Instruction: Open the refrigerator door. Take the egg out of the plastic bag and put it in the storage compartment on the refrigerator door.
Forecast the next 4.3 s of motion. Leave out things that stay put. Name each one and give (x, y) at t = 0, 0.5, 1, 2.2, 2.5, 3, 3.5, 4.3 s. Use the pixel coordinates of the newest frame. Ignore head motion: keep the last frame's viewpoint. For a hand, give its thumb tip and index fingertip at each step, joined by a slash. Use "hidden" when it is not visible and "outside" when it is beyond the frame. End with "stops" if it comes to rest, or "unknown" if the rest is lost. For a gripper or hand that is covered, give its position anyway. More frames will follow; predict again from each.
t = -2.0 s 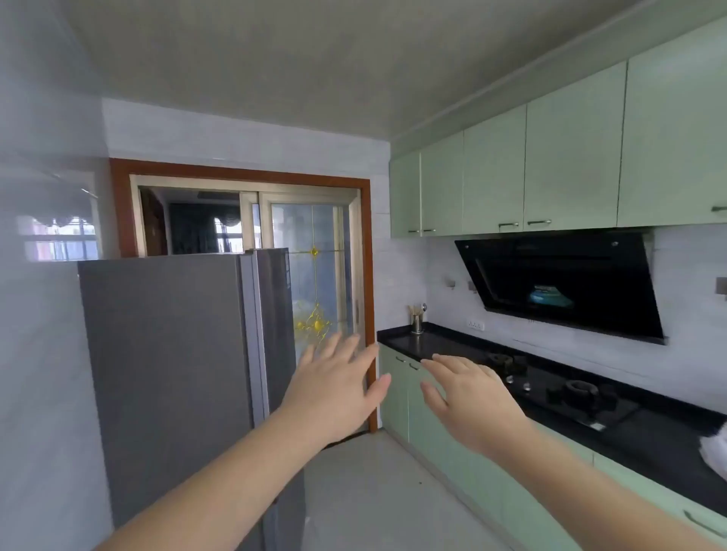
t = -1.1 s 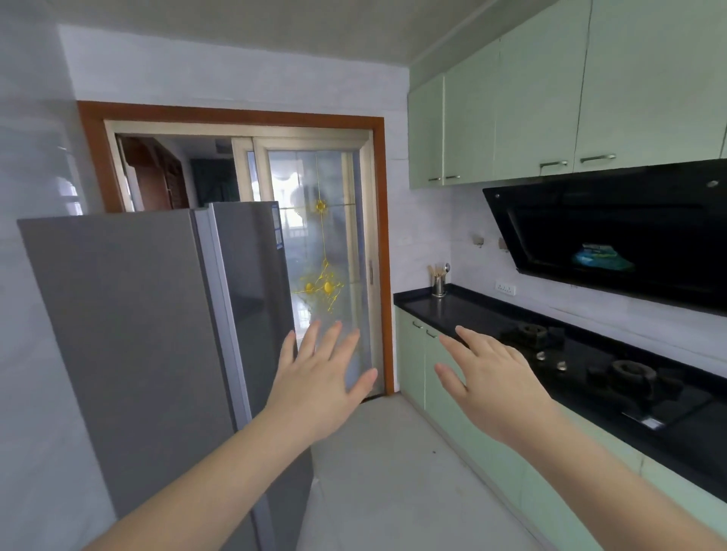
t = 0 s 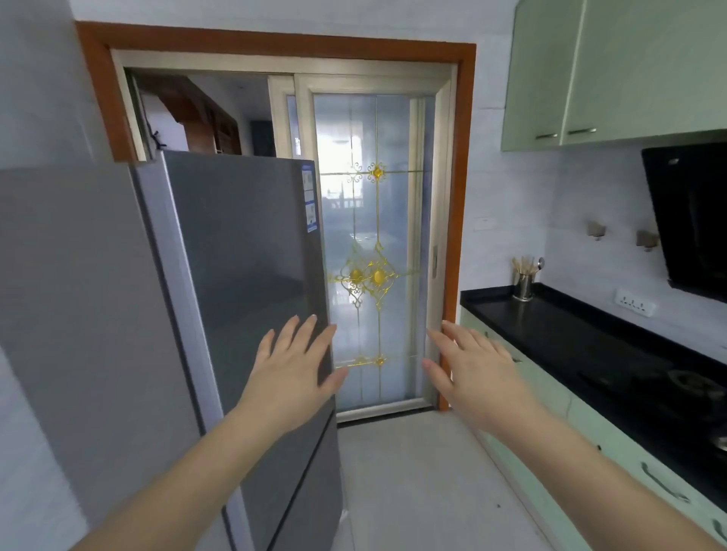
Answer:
gray upper refrigerator door: (259, 318) (259, 318) (259, 318) (295, 313) (334, 316) (363, 295) (382, 283) (379, 271)
left hand: (344, 365)/(332, 321) (238, 350)/(218, 334) (197, 345)/(175, 329) (275, 338)/(258, 335) (307, 335)/(300, 332) (340, 274)/(331, 249) (379, 263)/(381, 240) (378, 306)/(373, 288)
right hand: (424, 355)/(427, 322) (301, 319)/(301, 295) (190, 297)/(172, 268) (254, 291)/(256, 282) (333, 297)/(326, 290) (401, 283)/(397, 266) (417, 295)/(416, 272) (426, 312)/(431, 293)

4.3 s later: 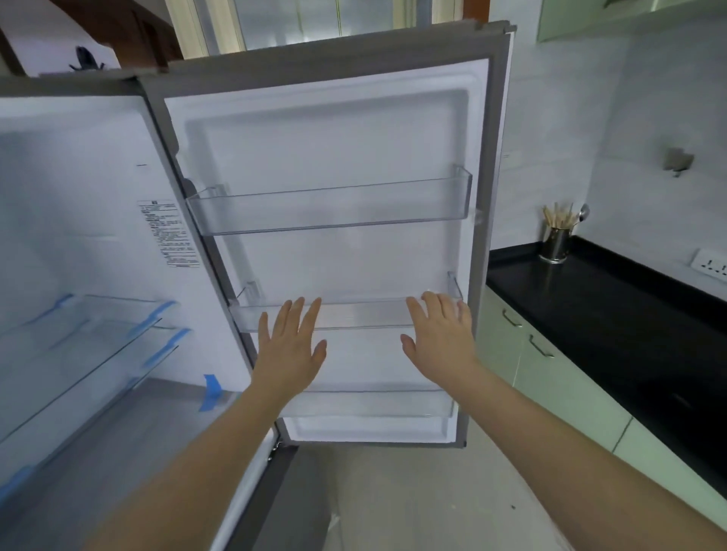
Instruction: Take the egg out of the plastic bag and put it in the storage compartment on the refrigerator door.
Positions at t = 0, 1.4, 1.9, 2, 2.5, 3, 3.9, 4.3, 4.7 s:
gray upper refrigerator door: (335, 261) (341, 245) (332, 246) (332, 246) (332, 246) (332, 246) (332, 246) hidden hidden
left hand: (322, 338)/(315, 303) (324, 297)/(320, 286) (350, 298)/(345, 288) (353, 309)/(348, 296) (389, 328)/(390, 307) (515, 389)/(520, 345) outside unknown
right hand: (408, 343)/(418, 306) (410, 288)/(415, 259) (401, 301)/(407, 272) (397, 305)/(405, 277) (433, 343)/(449, 317) (555, 410)/(584, 372) unknown

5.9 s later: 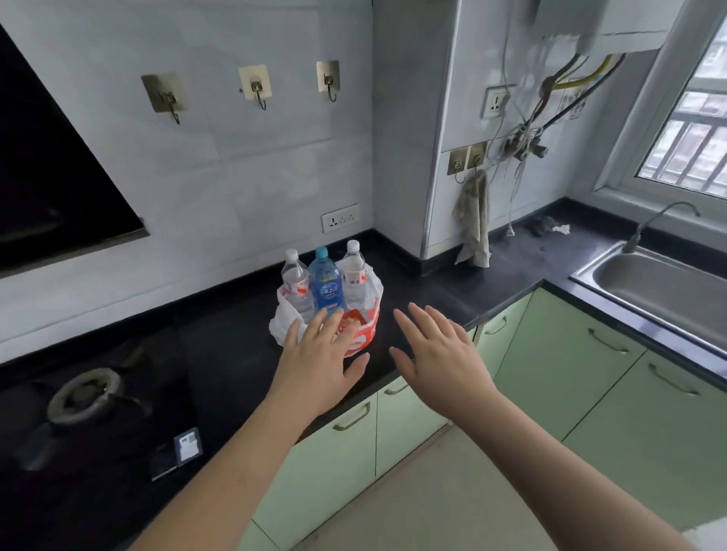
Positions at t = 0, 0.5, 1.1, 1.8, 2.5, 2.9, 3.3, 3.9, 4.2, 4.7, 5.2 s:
light brown egg: hidden hidden hidden hidden hidden hidden hidden (321, 312) (315, 294) (317, 299) (338, 328)
light brown egg: hidden hidden hidden hidden hidden hidden hidden (351, 304) (347, 292) (359, 285) (368, 299)
left hand: (367, 350)/(357, 313) (356, 324)/(347, 294) (365, 316)/(349, 299) (343, 313)/(333, 302) (338, 333)/(334, 327) (337, 347)/(332, 331) (339, 347)/(331, 333) (333, 303)/(320, 309) (311, 279)/(319, 291) (305, 287)/(314, 294) (318, 323)/(326, 317)
right hand: (389, 346)/(396, 304) (378, 311)/(382, 283) (394, 302)/(388, 283) (357, 309)/(351, 295) (361, 331)/(350, 326) (363, 342)/(351, 334) (363, 341)/(352, 334) (346, 306)/(343, 300) (344, 284)/(341, 291) (361, 275)/(350, 281) (369, 290)/(356, 295)

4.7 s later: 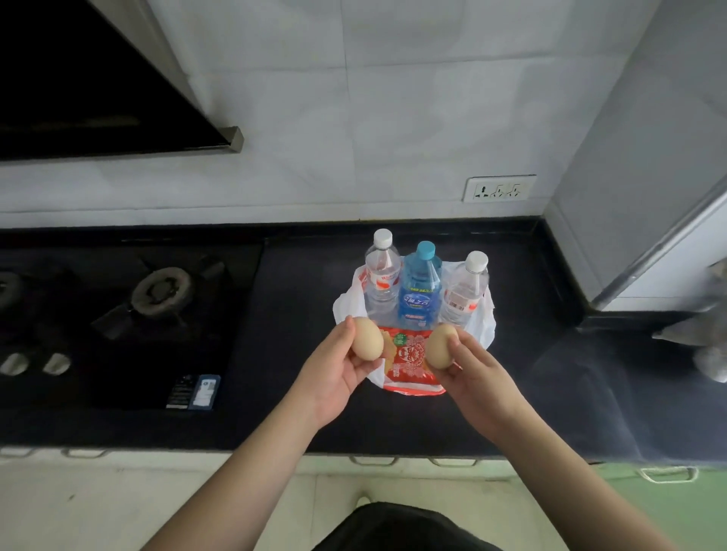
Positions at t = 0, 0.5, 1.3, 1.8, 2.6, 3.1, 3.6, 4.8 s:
light brown egg: (366, 339) (357, 424) outside hidden hidden hidden hidden hidden
light brown egg: (441, 345) (434, 388) outside hidden hidden hidden hidden hidden
left hand: (354, 317)/(371, 322) (324, 404)/(349, 390) outside unknown
right hand: (449, 335)/(433, 327) (443, 378)/(420, 368) outside unknown

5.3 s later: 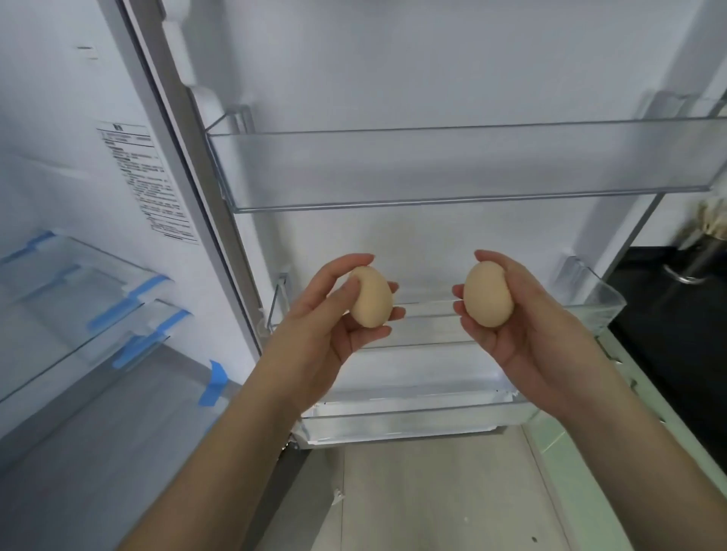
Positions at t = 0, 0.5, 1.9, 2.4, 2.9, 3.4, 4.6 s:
light brown egg: (370, 296) (384, 266) (390, 303) stops
light brown egg: (488, 294) (484, 271) (429, 299) (433, 299) stops
left hand: (357, 280)/(376, 258) (404, 299)/(391, 235) (398, 301)/(392, 294) (398, 312)/(395, 281) (400, 281)/(388, 259) (395, 314)/(369, 280) outside/(403, 453)
right hand: (506, 266)/(475, 256) (498, 272)/(463, 250) (412, 313)/(418, 290) (421, 312)/(425, 283) (426, 279)/(428, 266) (439, 299)/(434, 277) outside/(503, 484)

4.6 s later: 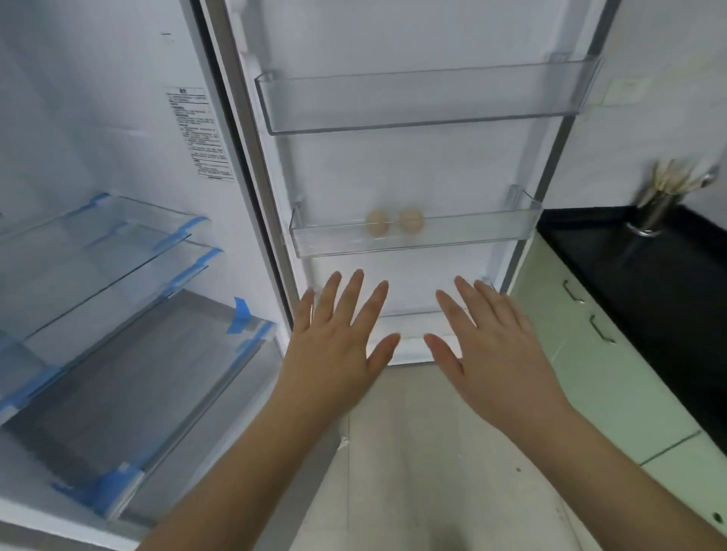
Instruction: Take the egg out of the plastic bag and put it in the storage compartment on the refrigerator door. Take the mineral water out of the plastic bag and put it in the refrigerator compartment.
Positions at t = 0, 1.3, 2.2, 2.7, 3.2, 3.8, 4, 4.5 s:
left hand: (396, 330)/(381, 282) outside unknown

